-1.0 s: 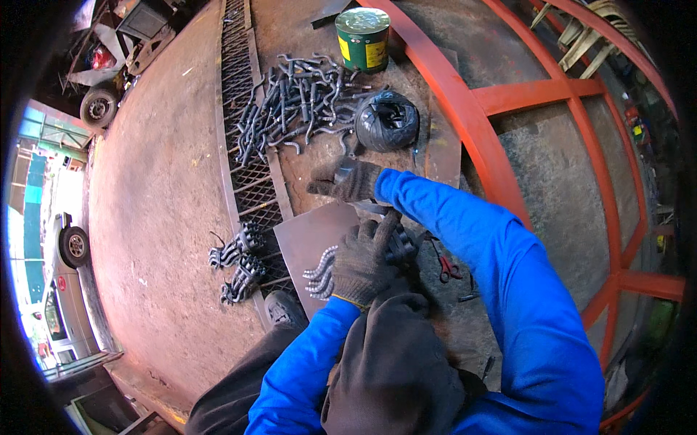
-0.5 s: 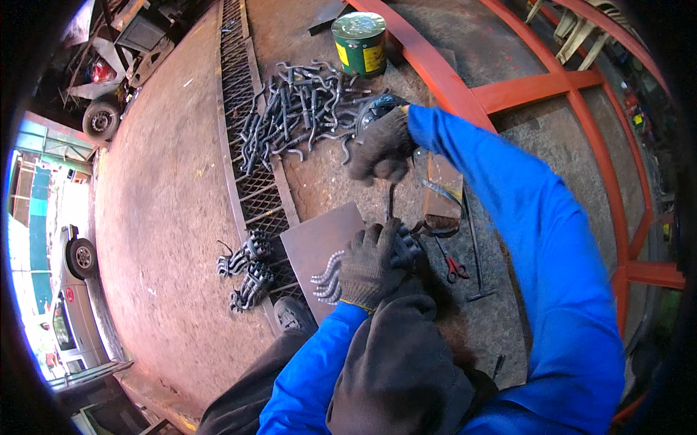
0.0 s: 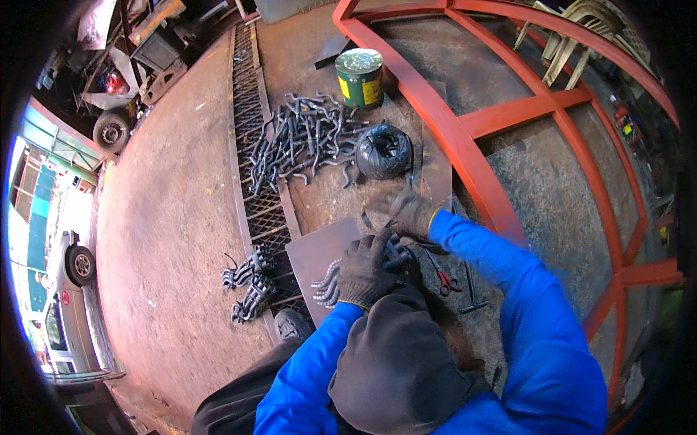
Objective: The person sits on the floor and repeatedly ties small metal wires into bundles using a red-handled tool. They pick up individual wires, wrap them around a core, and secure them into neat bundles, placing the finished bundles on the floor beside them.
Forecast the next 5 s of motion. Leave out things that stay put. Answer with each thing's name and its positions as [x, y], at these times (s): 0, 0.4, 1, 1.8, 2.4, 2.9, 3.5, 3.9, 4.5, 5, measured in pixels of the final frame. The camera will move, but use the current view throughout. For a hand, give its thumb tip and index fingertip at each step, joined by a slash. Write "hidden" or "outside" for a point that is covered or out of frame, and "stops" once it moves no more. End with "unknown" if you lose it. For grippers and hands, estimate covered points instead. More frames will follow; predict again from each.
bundle of bent metal rods: [363, 270] [340, 262] [328, 268] [338, 252] [334, 257] [343, 246] [346, 251] [344, 256] [327, 261] [339, 253]
black plastic twine strip: [370, 222] [366, 240] [359, 241] [361, 237] [337, 227] [331, 214] [316, 194] [325, 191] [307, 193] [318, 203]
red-handled scissors: [443, 278] [443, 278] [443, 278] [443, 278] [443, 278] [443, 278] [443, 278] [443, 278] [443, 278] [459, 249]
left hand: [398, 272]/[384, 232] [358, 251]/[342, 223] [337, 248]/[332, 233] [354, 241]/[335, 210] [338, 235]/[329, 225] [333, 218]/[331, 211] [330, 212]/[344, 213] [323, 215]/[333, 220] [303, 223]/[313, 227] [320, 223]/[326, 222]
right hand: [388, 225]/[371, 202] [374, 240]/[373, 237] [384, 247]/[379, 250] [361, 231]/[362, 237] [324, 216]/[331, 218] [308, 208]/[318, 201] [307, 152]/[317, 138] [464, 278]/[467, 276] [451, 306]/[456, 297] [454, 286]/[460, 279]

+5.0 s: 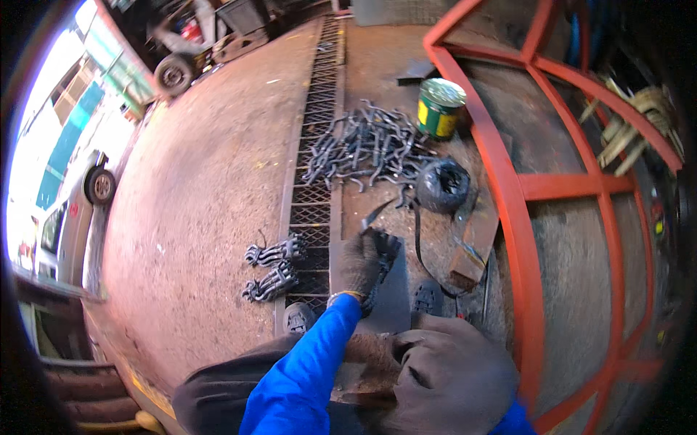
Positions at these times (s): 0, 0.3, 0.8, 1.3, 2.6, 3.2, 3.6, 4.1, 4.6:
black plastic twine strip: [374, 214] [390, 215] [388, 211] [397, 210] [383, 212] [379, 208] [385, 206] [372, 211] [365, 212]
red-handled scissors: [484, 296] [502, 278] [535, 241] [433, 229] [420, 229] [406, 223] [413, 221] [403, 225] [406, 220]
left hand: [370, 233]/[375, 234] [385, 233]/[385, 235] [391, 230]/[388, 236] stops
right hand: [466, 330]/[472, 325] [476, 317]/[483, 311] [481, 284]/[478, 281] [445, 241]/[430, 236] [440, 244]/[418, 235] [425, 235]/[404, 227] [425, 229]/[405, 220] [410, 246]/[401, 231] [421, 242]/[409, 224]

